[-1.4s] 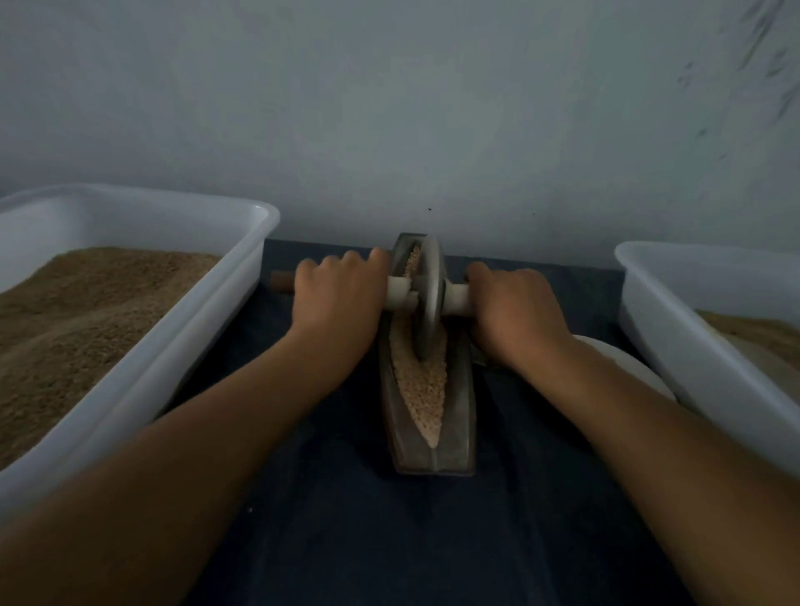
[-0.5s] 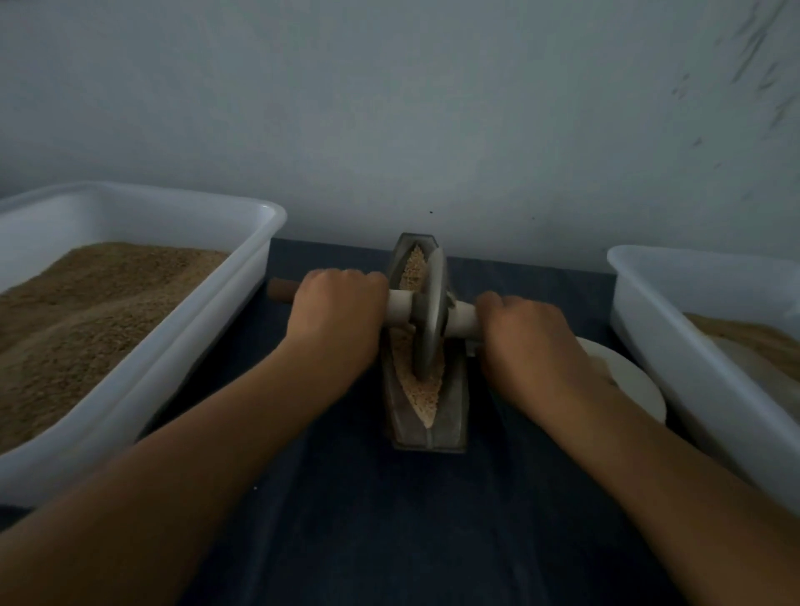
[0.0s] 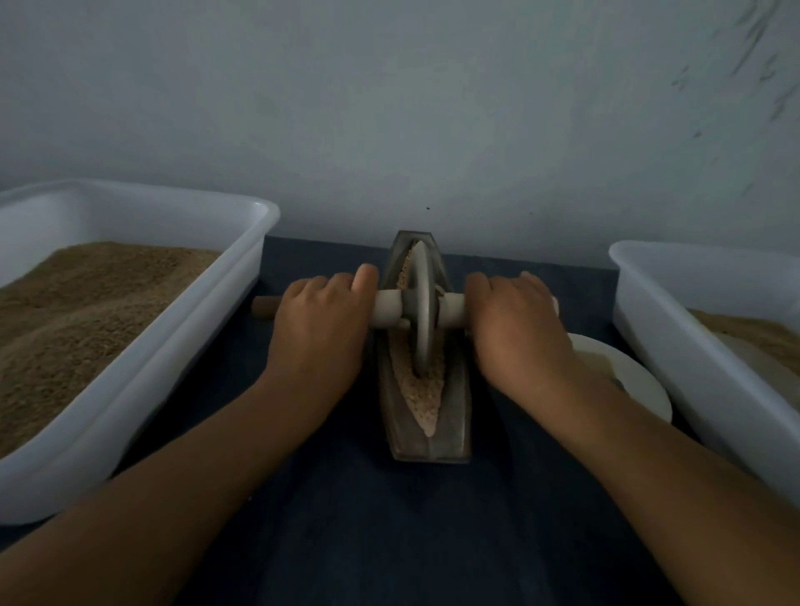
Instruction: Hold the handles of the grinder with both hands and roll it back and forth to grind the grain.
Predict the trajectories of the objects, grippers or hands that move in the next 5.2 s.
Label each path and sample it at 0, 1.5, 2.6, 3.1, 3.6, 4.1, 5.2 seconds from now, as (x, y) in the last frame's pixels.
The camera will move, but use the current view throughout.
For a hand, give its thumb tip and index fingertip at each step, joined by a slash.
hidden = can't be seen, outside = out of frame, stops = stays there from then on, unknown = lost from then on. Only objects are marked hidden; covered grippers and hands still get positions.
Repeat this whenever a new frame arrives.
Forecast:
metal grinding wheel with handles: (422, 309) (425, 299) (423, 324) (420, 270) (426, 307) (429, 320) (427, 324)
left hand: (362, 326)/(367, 288) (366, 310)/(366, 292) (356, 355)/(358, 323) (364, 268)/(368, 245) (361, 325)/(361, 303) (362, 330)/(368, 302) (360, 343)/(358, 319)
right hand: (484, 318)/(478, 308) (476, 313)/(472, 297) (495, 346)/(493, 335) (466, 276)/(470, 262) (479, 330)/(486, 320) (485, 343)/(491, 336) (485, 349)/(490, 339)

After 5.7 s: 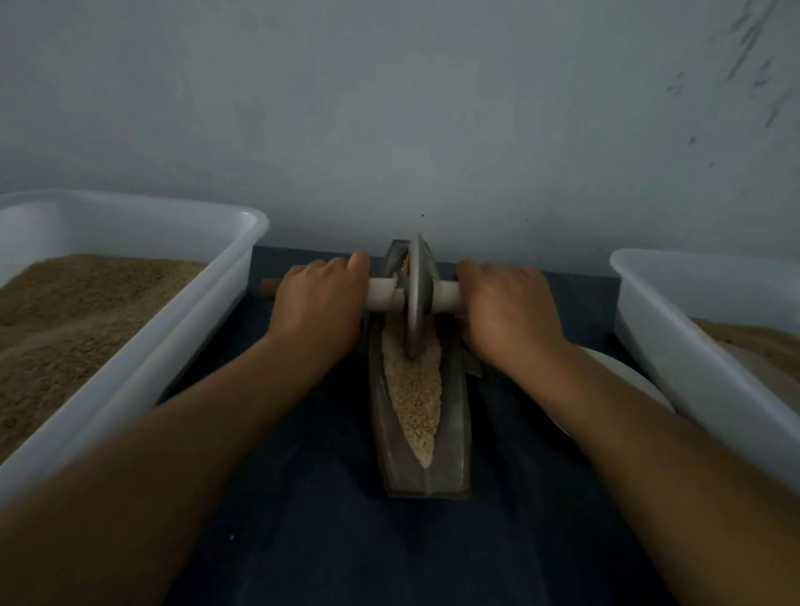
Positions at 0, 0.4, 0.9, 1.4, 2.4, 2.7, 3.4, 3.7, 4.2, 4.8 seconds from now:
metal grinding wheel with handles: (415, 295) (420, 286) (427, 344) (421, 286) (431, 343) (420, 311) (421, 308) (436, 346) (418, 309) (419, 302)
left hand: (356, 303)/(359, 276) (354, 287)/(354, 269) (340, 377)/(343, 341) (356, 292)/(358, 263) (367, 374)/(365, 317) (361, 334)/(362, 284) (353, 325)/(354, 294) (358, 375)/(364, 305) (356, 334)/(359, 293) (356, 315)/(354, 292)
right hand: (467, 305)/(470, 291) (465, 295)/(469, 283) (496, 372)/(499, 356) (467, 298)/(470, 281) (505, 381)/(507, 367) (478, 315)/(478, 309) (471, 316)/(476, 310) (494, 376)/(496, 363) (475, 322)/(477, 312) (465, 305)/(467, 299)

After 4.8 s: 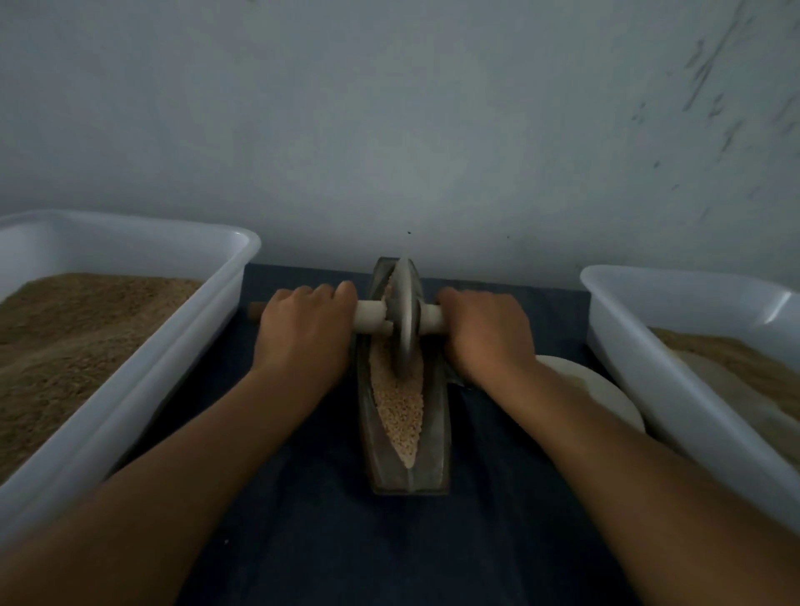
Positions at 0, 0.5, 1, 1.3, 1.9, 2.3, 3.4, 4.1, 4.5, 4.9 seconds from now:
metal grinding wheel with handles: (404, 317) (406, 356) (405, 306) (400, 300) (404, 357) (405, 329) (407, 357) (406, 294) (405, 318) (414, 357)
left hand: (344, 330)/(342, 309) (345, 370)/(331, 351) (340, 300)/(343, 281) (339, 307)/(335, 284) (337, 371)/(327, 351) (342, 334)/(340, 312) (337, 376)/(333, 358) (347, 290)/(350, 273) (344, 315)/(345, 301) (350, 361)/(348, 344)
right hand: (447, 319)/(449, 314) (462, 375)/(463, 358) (446, 316)/(447, 299) (444, 304)/(444, 295) (459, 367)/(453, 353) (450, 341)/(451, 325) (465, 380)/(463, 357) (440, 303)/(440, 287) (447, 324)/(450, 315) (472, 386)/(472, 367)

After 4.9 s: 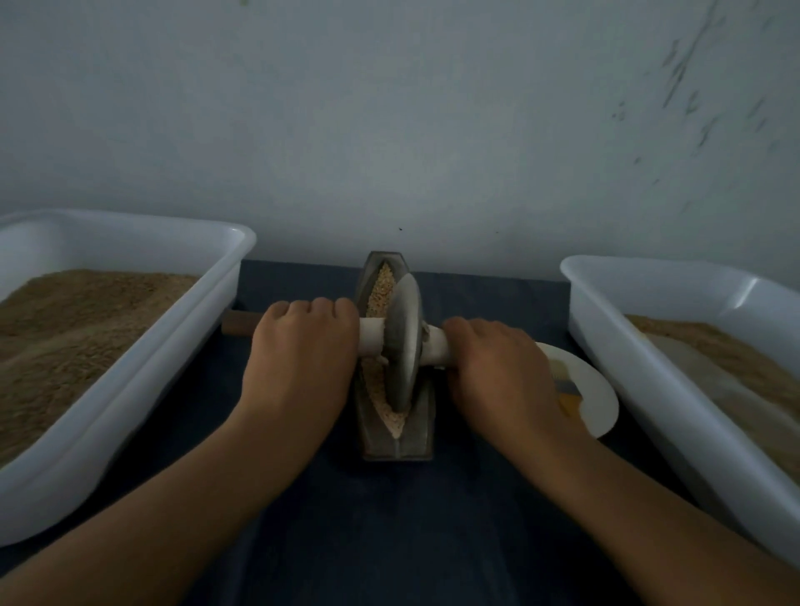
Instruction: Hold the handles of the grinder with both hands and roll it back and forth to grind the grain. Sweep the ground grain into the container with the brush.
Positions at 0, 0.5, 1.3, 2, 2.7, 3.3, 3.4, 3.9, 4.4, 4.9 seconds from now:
metal grinding wheel with handles: (402, 341) (395, 306) (397, 320) (398, 332) (391, 276) (404, 340) (405, 341) (363, 299) (277, 310) (278, 316)
left hand: (342, 345)/(340, 329) (338, 306)/(341, 290) (338, 330)/(335, 309) (331, 348)/(338, 320) (335, 282)/(333, 264) (332, 344)/(334, 321) (336, 341)/(331, 314) (335, 353)/(301, 348) (292, 360)/(275, 377) (295, 366)/(273, 369)
right hand: (457, 368)/(457, 350) (434, 309)/(435, 296) (443, 333)/(446, 328) (446, 344)/(444, 331) (436, 277)/(433, 260) (462, 374)/(452, 331) (455, 376)/(447, 331) (445, 293)/(452, 220) (528, 340)/(534, 296) (584, 436)/(619, 438)

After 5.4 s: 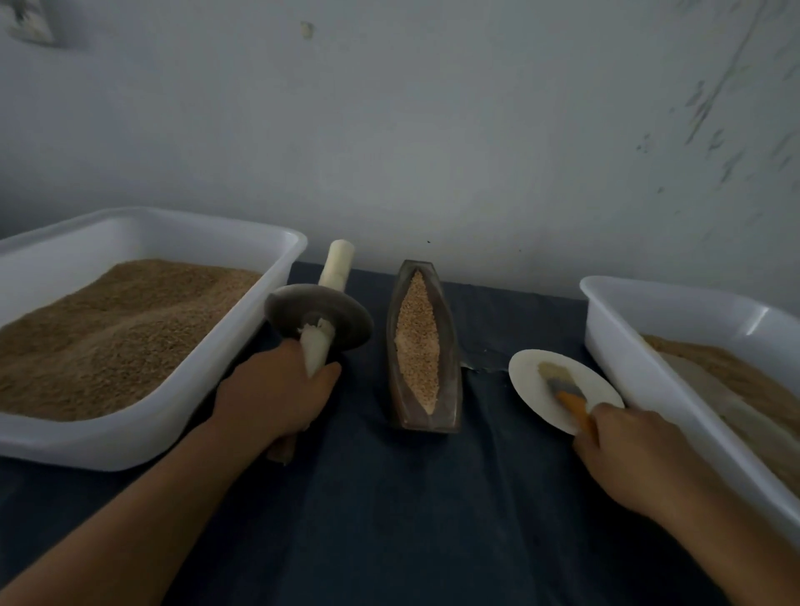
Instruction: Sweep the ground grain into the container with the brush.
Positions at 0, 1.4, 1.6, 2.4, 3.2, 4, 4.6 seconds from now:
orange-handled brush: (574, 404) (439, 263) (432, 303) (434, 284) (466, 370) (440, 352) (449, 330)
left hand: (338, 360)/(317, 370) (422, 385)/(404, 352) (423, 378)/(409, 365) (423, 373)/(422, 379) (401, 365)/(430, 389) stops
right hand: (576, 424)/(593, 440) (459, 262)/(467, 275) (449, 296)/(461, 313) (457, 276)/(460, 287) (487, 347)/(491, 374) (459, 332)/(470, 345) (471, 302)/(479, 318)

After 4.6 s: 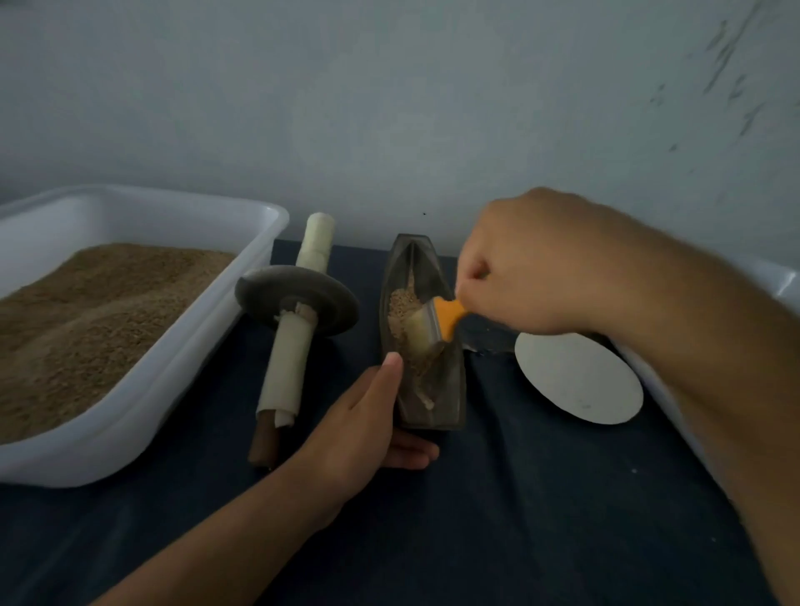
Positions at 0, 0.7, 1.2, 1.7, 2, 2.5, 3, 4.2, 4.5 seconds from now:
boat-shaped metal grinder trough: (421, 331) (422, 331) (421, 331) (421, 329) (421, 329) (421, 329) (405, 313) outside (5, 227)
orange-handled brush: (449, 314) (469, 300) (437, 286) (495, 286) (587, 374) (585, 399) (608, 433) hidden hidden
left hand: (397, 352)/(425, 373) (412, 358)/(428, 380) (432, 373)/(442, 381) (427, 379)/(445, 378) (431, 383)/(436, 372) (426, 389)/(438, 369) (389, 367)/(394, 351) outside outside
right hand: (474, 279)/(484, 299) (494, 272)/(496, 293) (456, 272)/(462, 291) (526, 286)/(515, 297) (616, 394)/(591, 345) (574, 434)/(587, 395) (565, 357)/(574, 316) (163, 194)/(166, 186) (157, 199)/(165, 189)

